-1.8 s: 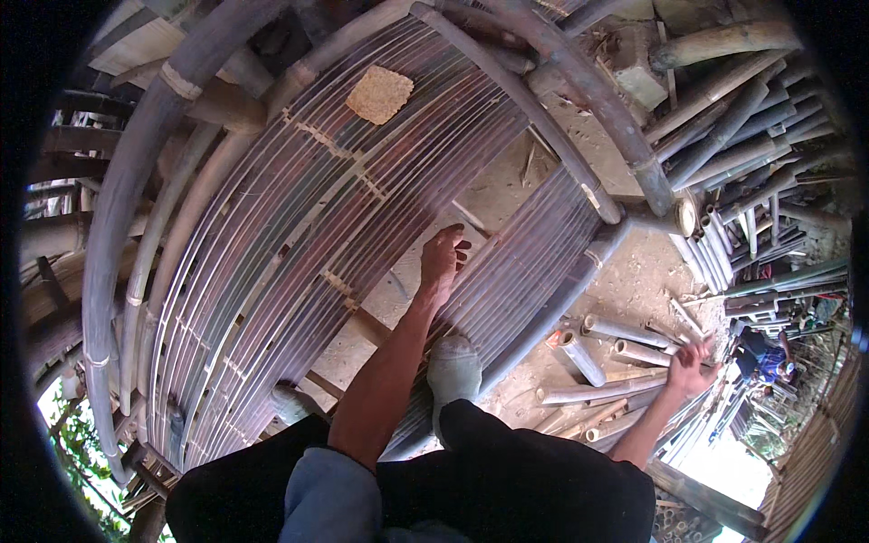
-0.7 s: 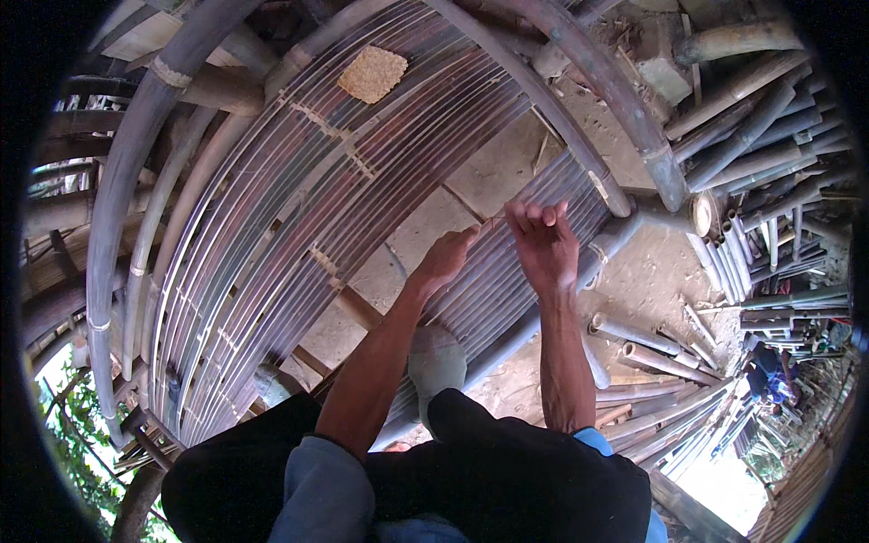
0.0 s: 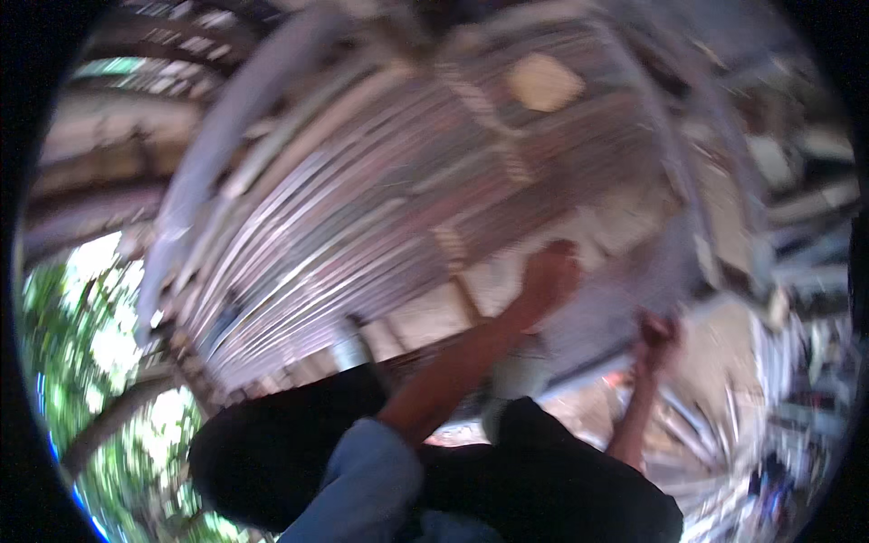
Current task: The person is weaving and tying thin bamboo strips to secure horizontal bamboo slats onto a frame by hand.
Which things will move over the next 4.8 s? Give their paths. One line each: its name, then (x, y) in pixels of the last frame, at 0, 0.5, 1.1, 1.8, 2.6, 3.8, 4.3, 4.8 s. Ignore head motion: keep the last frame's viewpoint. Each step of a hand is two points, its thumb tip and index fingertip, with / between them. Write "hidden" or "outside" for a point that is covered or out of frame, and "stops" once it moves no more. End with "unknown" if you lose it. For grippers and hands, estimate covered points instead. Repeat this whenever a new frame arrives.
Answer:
long thin bamboo slat: hidden (367, 325) (380, 341) (394, 354) (396, 358) (388, 365) (409, 362) (423, 355)
thin reddish tying strip: hidden hidden hidden hidden hidden (633, 303) (612, 313) (586, 326)
left hand: (581, 264)/(572, 258) (536, 235)/(532, 220) (565, 261)/(564, 259) (564, 284)/(557, 273) (519, 307)/(512, 297) (457, 313)/(449, 318) (508, 312)/(500, 314) (607, 352)/(612, 312)
right hand: (675, 313)/(663, 331) (632, 255)/(628, 275) (630, 226)/(634, 238) (622, 221)/(631, 216) (626, 208)/(630, 206) (624, 208)/(637, 221) (602, 281)/(624, 259) (606, 304)/(604, 301)

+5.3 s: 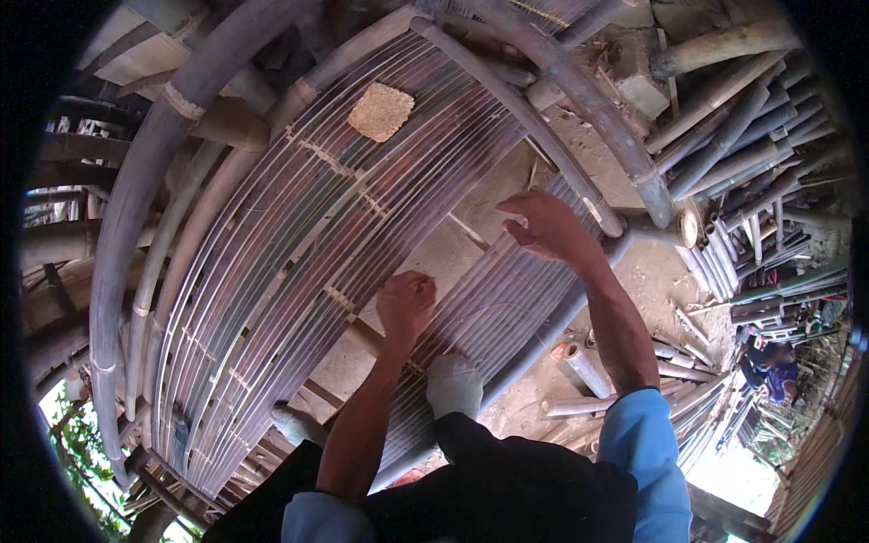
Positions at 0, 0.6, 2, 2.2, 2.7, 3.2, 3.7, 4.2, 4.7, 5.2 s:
thin reddish tying strip: (468, 254) (542, 306) (451, 279) (447, 249) (470, 249) (503, 257) (536, 279) (494, 261) (501, 248) (506, 289)
left hand: (434, 280)/(426, 280) (516, 407)/(516, 399) (401, 269)/(402, 267) (384, 277)/(379, 278) (461, 245)/(469, 250) (450, 244)/(453, 240) (463, 240)/(471, 238) (464, 255)/(477, 261) (467, 258)/(472, 266) (441, 280)/(437, 280)
right hand: (503, 219)/(503, 207) (551, 227)/(565, 216) (493, 306)/(489, 292) (505, 224)/(504, 215) (483, 242)/(474, 230) (582, 262)/(567, 261) (657, 337)/(677, 341) (505, 276)/(511, 276) (570, 219)/(557, 231) (582, 274)/(571, 279)

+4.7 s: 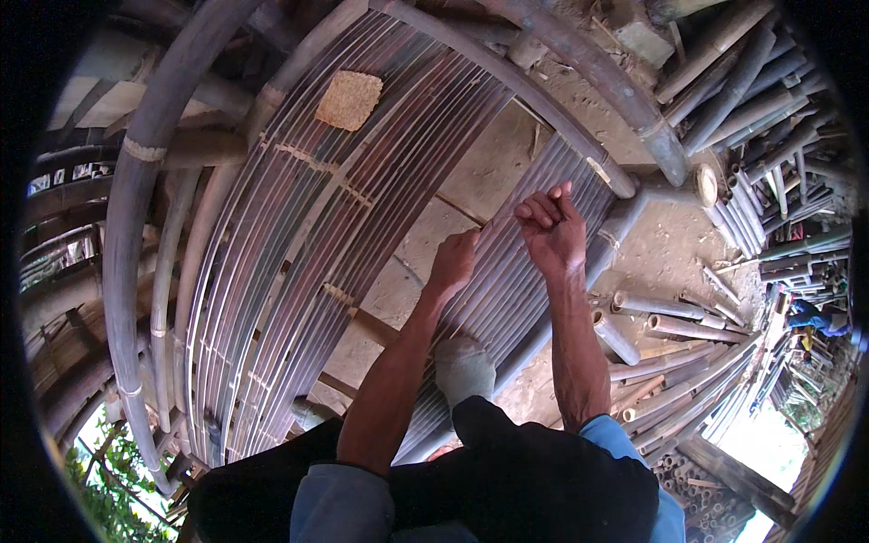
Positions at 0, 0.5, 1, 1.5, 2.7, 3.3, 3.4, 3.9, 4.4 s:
long thin bamboo slat: hidden hidden (305, 390) (305, 390) (344, 393) (347, 408) (344, 413) (327, 412) (324, 413)
thin reddish tying strip: (502, 221) (514, 263) hidden hidden hidden hidden hidden (502, 256) (502, 256)
left hand: (470, 234)/(478, 241) (443, 261)/(441, 260) (381, 290)/(369, 277) (296, 356)/(285, 350) (415, 343)/(406, 323) (406, 359)/(400, 352) (404, 366)/(395, 350) (381, 378)/(371, 376) (380, 385)/(369, 383)
right hand: (573, 183)/(559, 198) (595, 241)/(583, 248) (500, 244)/(499, 229) (397, 263)/(386, 254) (448, 260)/(456, 252) (453, 245)/(474, 231) (457, 248)/(460, 233) (427, 289)/(441, 276) (426, 305)/(441, 283)

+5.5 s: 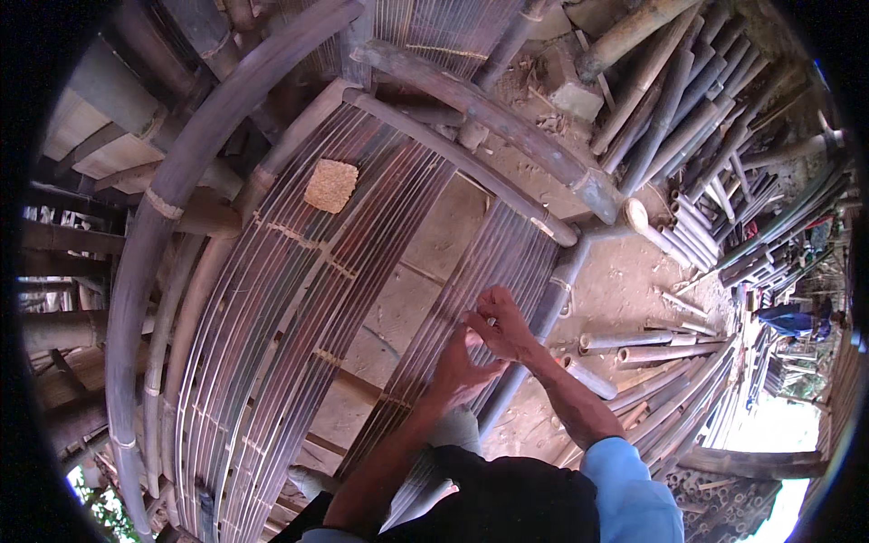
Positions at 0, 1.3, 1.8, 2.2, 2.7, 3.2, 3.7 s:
long thin bamboo slat: (350, 451) (350, 451) (350, 451) (350, 451) (332, 473) (321, 467) (344, 442)
thin reddish tying strip: (472, 319) (432, 280) (503, 286) stops
left hand: (493, 354)/(478, 327) (413, 285)/(420, 281) (419, 308)/(419, 312) (290, 376)/(285, 372) (334, 513)/(328, 507) (405, 478)/(402, 463) (373, 483)/(378, 480)
right hand: (469, 320)/(478, 318) (453, 257)/(447, 252) (661, 296)/(638, 289) (451, 325)/(446, 310) (367, 441)/(366, 425) (349, 436)/(348, 428) (366, 445)/(370, 434)

